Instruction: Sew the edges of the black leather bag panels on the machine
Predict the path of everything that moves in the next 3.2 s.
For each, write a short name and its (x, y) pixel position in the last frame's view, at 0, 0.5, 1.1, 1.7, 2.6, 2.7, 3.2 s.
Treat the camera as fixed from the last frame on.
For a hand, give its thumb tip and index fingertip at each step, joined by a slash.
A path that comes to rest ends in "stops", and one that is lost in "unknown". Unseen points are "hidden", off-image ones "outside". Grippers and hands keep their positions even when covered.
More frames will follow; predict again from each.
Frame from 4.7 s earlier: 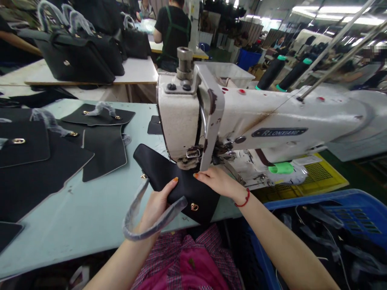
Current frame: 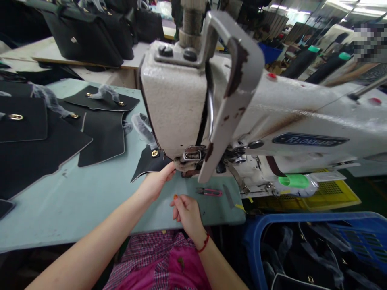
black leather bag panel with wrapped handle: (155, 160) (152, 161) (146, 170) (144, 175) (142, 195) (143, 194) (139, 190)
left hand: (178, 165)/(167, 173) (175, 164)/(174, 169) (175, 168)/(182, 174) (130, 232)/(129, 212) (166, 198)/(167, 167) (167, 197)/(168, 165) (167, 193)/(168, 163)
right hand: (176, 196)/(171, 207) (175, 196)/(171, 207) (181, 193)/(176, 203) (177, 172)/(180, 191) (181, 173)/(186, 188) (182, 171)/(186, 186) (184, 201)/(186, 217)

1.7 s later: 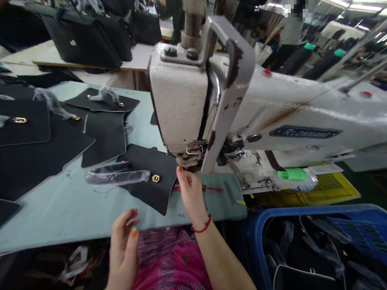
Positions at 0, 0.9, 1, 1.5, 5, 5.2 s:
black leather bag panel with wrapped handle: (148, 172) (147, 191) (147, 190) (144, 187) (129, 168) (128, 170)
left hand: (136, 227)/(134, 208) (169, 193)/(170, 164) (170, 193)/(170, 162) (170, 189)/(170, 161) (179, 166)/(171, 179) (182, 166)/(175, 177)
right hand: (180, 168)/(183, 186) (183, 169)/(189, 184) (184, 167)/(189, 182) (187, 196)/(189, 212) (189, 169)/(180, 181) (193, 178)/(186, 178)

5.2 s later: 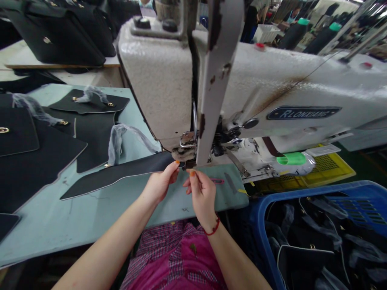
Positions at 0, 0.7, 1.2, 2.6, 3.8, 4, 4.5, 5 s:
black leather bag panel with wrapped handle: (124, 172) (134, 167) (138, 167) (135, 166) (134, 167) (134, 167) (132, 166) (136, 166)
left hand: (180, 162)/(174, 174) (177, 162)/(174, 170) (177, 162)/(174, 170) (185, 167)/(184, 173) (182, 165)/(181, 171) (181, 164)/(181, 172) (181, 166)/(183, 169) (181, 167)/(184, 171)
right hand: (193, 173)/(185, 174) (183, 177)/(179, 160) (187, 166)/(182, 161) (188, 167)/(183, 163) (186, 163)/(180, 158) (188, 163)/(181, 158) (185, 164)/(181, 159) (183, 163)/(180, 157)

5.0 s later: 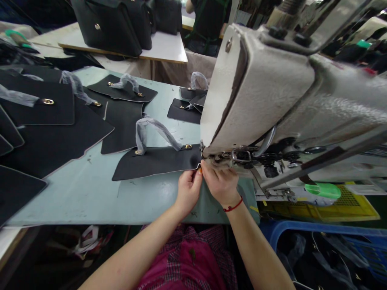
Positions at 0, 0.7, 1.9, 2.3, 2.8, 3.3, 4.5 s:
black leather bag panel with wrapped handle: (158, 161) (154, 168) (151, 166) (149, 164) (152, 165) (158, 164) (152, 167)
left hand: (200, 171)/(202, 175) (201, 173)/(201, 178) (194, 169)/(190, 177) (193, 169)/(188, 176) (193, 168)/(187, 176) (201, 171)/(192, 178) (200, 170)/(195, 177)
right hand: (204, 168)/(202, 162) (205, 166)/(204, 163) (204, 173)/(198, 180) (205, 171)/(196, 182) (206, 171)/(197, 182) (202, 170)/(195, 177) (204, 171)/(199, 175)

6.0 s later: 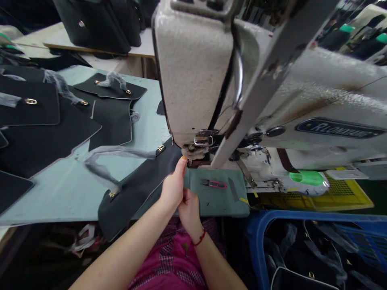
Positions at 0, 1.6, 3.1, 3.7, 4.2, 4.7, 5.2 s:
black leather bag panel with wrapped handle: (140, 187) (172, 217) (175, 212) (172, 210) (135, 230) (148, 227) (154, 221)
right hand: (177, 194)/(172, 196) (182, 165)/(188, 180) unknown

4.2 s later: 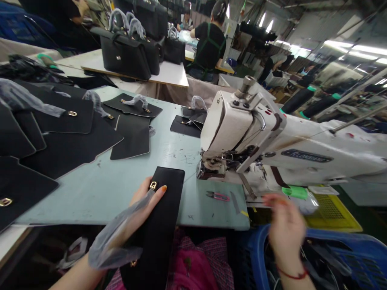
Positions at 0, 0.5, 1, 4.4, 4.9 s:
black leather bag panel with wrapped handle: (157, 230) (167, 228) (171, 224) (153, 242) (156, 237)
left hand: (162, 187)/(161, 176) (172, 193)/(168, 179) (175, 195)/(163, 175) unknown

